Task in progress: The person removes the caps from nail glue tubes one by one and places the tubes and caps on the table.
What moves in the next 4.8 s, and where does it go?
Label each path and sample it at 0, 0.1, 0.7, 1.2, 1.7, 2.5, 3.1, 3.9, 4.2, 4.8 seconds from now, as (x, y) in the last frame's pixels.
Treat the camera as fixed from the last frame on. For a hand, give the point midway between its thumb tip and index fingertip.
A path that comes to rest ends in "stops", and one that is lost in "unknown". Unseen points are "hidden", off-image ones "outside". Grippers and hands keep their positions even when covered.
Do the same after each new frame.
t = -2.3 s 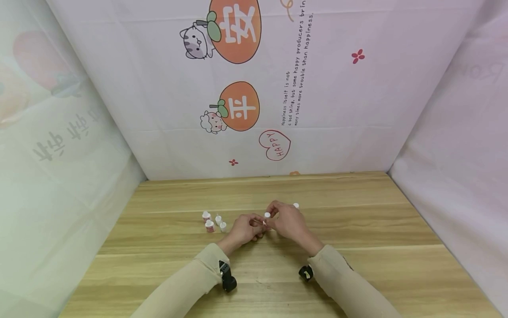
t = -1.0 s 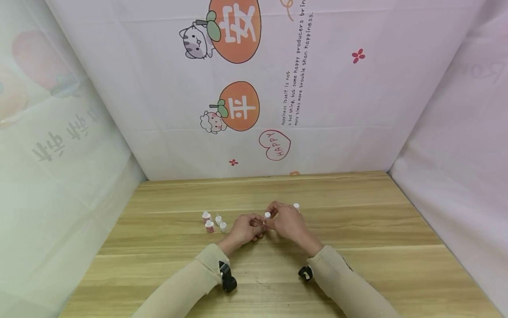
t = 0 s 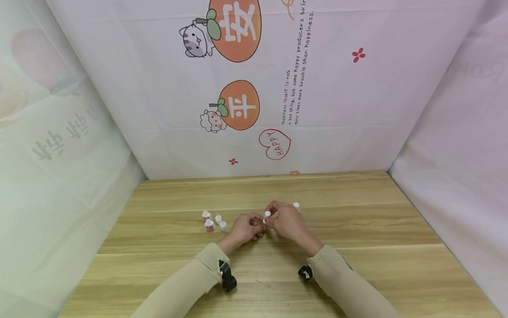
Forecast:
pink nail glue tube: (265, 224) (265, 224) (265, 225) (265, 225) (265, 225) (266, 225) (265, 225) (257, 228) (251, 230) (237, 235)
left hand: (271, 224) (271, 224) (271, 225) (271, 225) (271, 225) (272, 225) (270, 226) (261, 230) (255, 233) (242, 238)

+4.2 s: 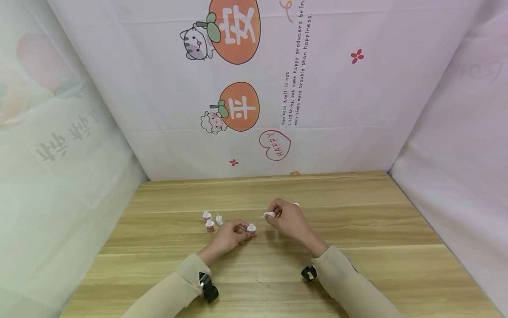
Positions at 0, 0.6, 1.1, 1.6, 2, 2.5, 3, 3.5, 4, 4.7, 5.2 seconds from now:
pink nail glue tube: (252, 231) (237, 235) (230, 236) (222, 236) (217, 236) stops
white glue cap with brush: (270, 215) (263, 220) (260, 222) (252, 224) (243, 226) (232, 229) (227, 231) stops
left hand: (256, 233) (243, 238) (233, 238) (225, 238) (220, 239) (217, 237) (217, 237) (217, 237) (211, 237) (215, 247) (223, 249)
right hand: (272, 215) (265, 221) (262, 223) (255, 226) (246, 228) (237, 231) (233, 233) (233, 233) (241, 232) (254, 231) (261, 231)

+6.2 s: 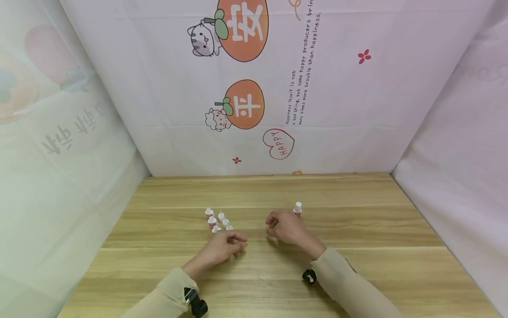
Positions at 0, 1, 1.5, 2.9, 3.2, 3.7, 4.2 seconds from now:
pink nail glue tube: (298, 212) (298, 212) (298, 212) (298, 212) (298, 212) (296, 213) (287, 217)
white glue cap with brush: (298, 205) (298, 205) (298, 205) (298, 205) (299, 205) (298, 206) (289, 210)
left hand: (250, 244) (264, 237) (270, 235) (277, 233) (277, 232) (275, 228) (279, 227)
right hand: (272, 228) (281, 228) (289, 227) (308, 212) (305, 207) (301, 207) (291, 212)

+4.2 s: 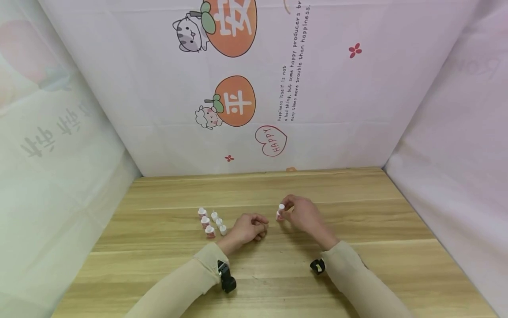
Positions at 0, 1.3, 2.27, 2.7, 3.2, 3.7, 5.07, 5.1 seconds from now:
pink nail glue tube: (280, 216) (266, 223) stops
white glue cap with brush: (282, 208) (268, 214) stops
right hand: (285, 210) (273, 216) stops

